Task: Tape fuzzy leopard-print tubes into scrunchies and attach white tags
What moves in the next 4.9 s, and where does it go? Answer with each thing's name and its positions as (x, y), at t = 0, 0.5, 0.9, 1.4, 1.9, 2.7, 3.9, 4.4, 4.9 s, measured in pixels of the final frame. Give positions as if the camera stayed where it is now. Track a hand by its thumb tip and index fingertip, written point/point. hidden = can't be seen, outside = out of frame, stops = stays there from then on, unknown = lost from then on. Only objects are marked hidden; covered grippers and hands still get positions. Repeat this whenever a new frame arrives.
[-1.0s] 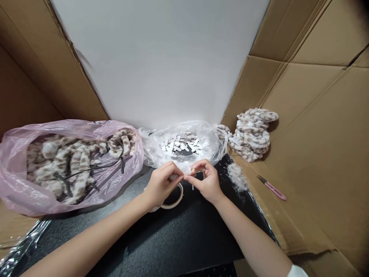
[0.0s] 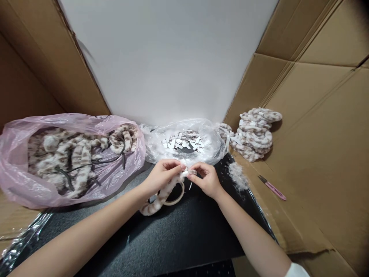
fuzzy leopard-print tube with white tag: (160, 199) (160, 201) (158, 199) (157, 201) (156, 200) (154, 200) (158, 197) (158, 199) (147, 203)
left hand: (186, 166)/(184, 172) (184, 166)/(179, 174) (183, 169)/(180, 175) (185, 178)/(186, 179) (183, 174)/(183, 175) (184, 177)/(180, 179) (184, 173)/(184, 180) (187, 179)/(185, 185) (188, 180)/(181, 187)

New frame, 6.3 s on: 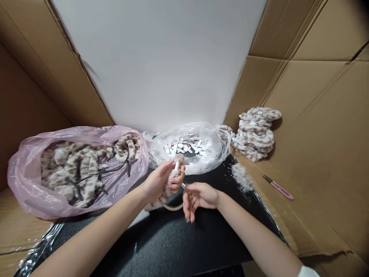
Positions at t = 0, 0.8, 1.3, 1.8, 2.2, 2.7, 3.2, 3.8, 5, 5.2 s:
fuzzy leopard-print tube with white tag: (164, 194) (176, 179) (183, 173) (179, 183) stops
left hand: (178, 162)/(181, 173) (152, 157)/(158, 179) (167, 149)/(166, 156) (169, 152)/(168, 150) (167, 149)/(164, 150) (175, 158)/(174, 160) (175, 157)/(174, 157) (178, 159)/(176, 161) (178, 161)/(175, 157) (179, 162)/(178, 160)
right hand: (184, 184)/(186, 206) (200, 147)/(194, 150) (204, 131)/(200, 135) (181, 159)/(186, 164) (181, 159)/(185, 164) (174, 158)/(178, 165) (178, 165)/(180, 164) (181, 158)/(183, 157) (177, 160)/(185, 152) (178, 159)/(187, 153)

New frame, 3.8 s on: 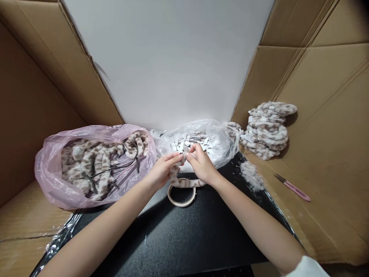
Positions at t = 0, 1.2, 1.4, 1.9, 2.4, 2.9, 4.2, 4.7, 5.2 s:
fuzzy leopard-print tube with white tag: (187, 183) (187, 181) (187, 181) (185, 182) (183, 189) (187, 186) (185, 205) (195, 195) (189, 180)
left hand: (185, 156)/(183, 158) (185, 158)/(182, 154) (186, 159)/(185, 157) (182, 157)/(186, 154) (179, 155)/(177, 163) (176, 154)/(181, 160) (190, 174)/(192, 167) (185, 167)/(187, 174) (193, 171)/(193, 175)
right hand: (188, 154)/(190, 154) (184, 156)/(192, 149) (185, 155)/(194, 150) (182, 160)/(186, 152) (175, 171)/(176, 163) (180, 163)/(183, 162) (181, 166)/(187, 160) (187, 163)/(190, 158) (230, 145)/(225, 141)

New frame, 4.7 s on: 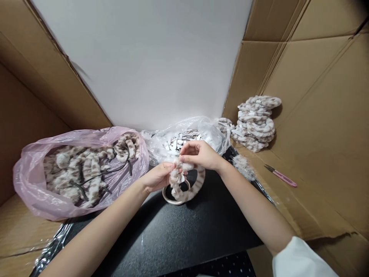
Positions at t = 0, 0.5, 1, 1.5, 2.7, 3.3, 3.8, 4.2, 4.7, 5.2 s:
fuzzy leopard-print tube with white tag: (188, 192) (182, 178) (210, 182) (215, 174) (214, 177) (231, 169) (240, 161) (238, 163) (234, 167) (229, 172)
pink thread snips: (281, 176) (281, 176) (279, 173) (256, 184) (241, 182) (250, 180) (254, 174) (254, 180) (255, 178) (288, 175)
left hand: (176, 166)/(180, 172) (185, 169)/(186, 172) (227, 184)/(218, 190) (229, 176)/(226, 178) (230, 178)/(230, 181) (241, 177)/(237, 182) (241, 162)/(236, 167) (239, 165)/(234, 168) (240, 164)/(235, 166) (233, 162)/(222, 169)
right hand: (179, 161)/(181, 156) (219, 140)/(215, 137) (279, 176)/(282, 177) (253, 181)/(243, 186) (237, 181)/(242, 195) (245, 181)/(246, 195) (248, 167)/(244, 182) (244, 170)/(241, 183) (245, 172)/(245, 183) (275, 173)/(275, 175)

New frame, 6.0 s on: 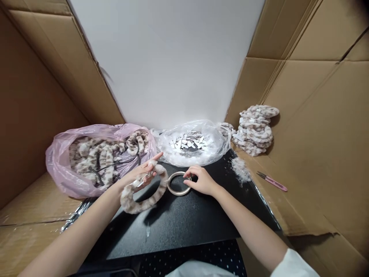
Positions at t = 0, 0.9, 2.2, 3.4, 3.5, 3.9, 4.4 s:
fuzzy leopard-print tube with white tag: (144, 192) (152, 176) (162, 174) (156, 176) (155, 176) (158, 171) hidden
roll of white tape: (179, 184) (181, 182) (184, 180) (175, 179) (175, 179) (171, 175) (159, 161)
strip of tape: hidden hidden (197, 183) (182, 193) (181, 193) (178, 183) (178, 218)
left hand: (157, 164)/(163, 156) (173, 180)/(173, 170) (176, 187)/(176, 189) (173, 188)/(170, 192) (173, 187)/(169, 192) (170, 179)/(168, 185) (178, 172)/(172, 181)
right hand: (185, 182)/(185, 181) (190, 191)/(191, 185) (196, 186)/(201, 190) (177, 192)/(181, 178) (181, 188)/(181, 179) (186, 187)/(186, 191) (190, 214)/(190, 215)

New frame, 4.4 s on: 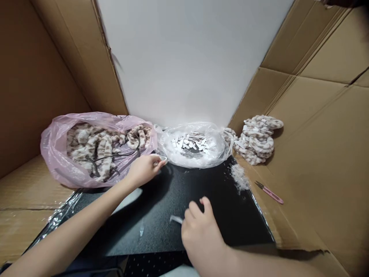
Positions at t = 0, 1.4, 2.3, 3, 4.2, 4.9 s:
fuzzy leopard-print tube with white tag: hidden (191, 191) (179, 189) (181, 190) (200, 189) (191, 191)
roll of white tape: (161, 159) (165, 172) stops
strip of tape: (176, 220) (188, 172) (183, 173) (184, 178) (195, 175) (186, 178)
left hand: (180, 173)/(172, 181) (191, 166)/(189, 171) (184, 171)/(175, 171) (185, 176)/(184, 176) (193, 193)/(197, 199) (190, 191)/(190, 192)
right hand: (188, 217)/(188, 218) (187, 170)/(189, 173) (186, 179)/(188, 175) (185, 180)/(189, 184) (190, 183)/(191, 168) (184, 183)/(186, 170)

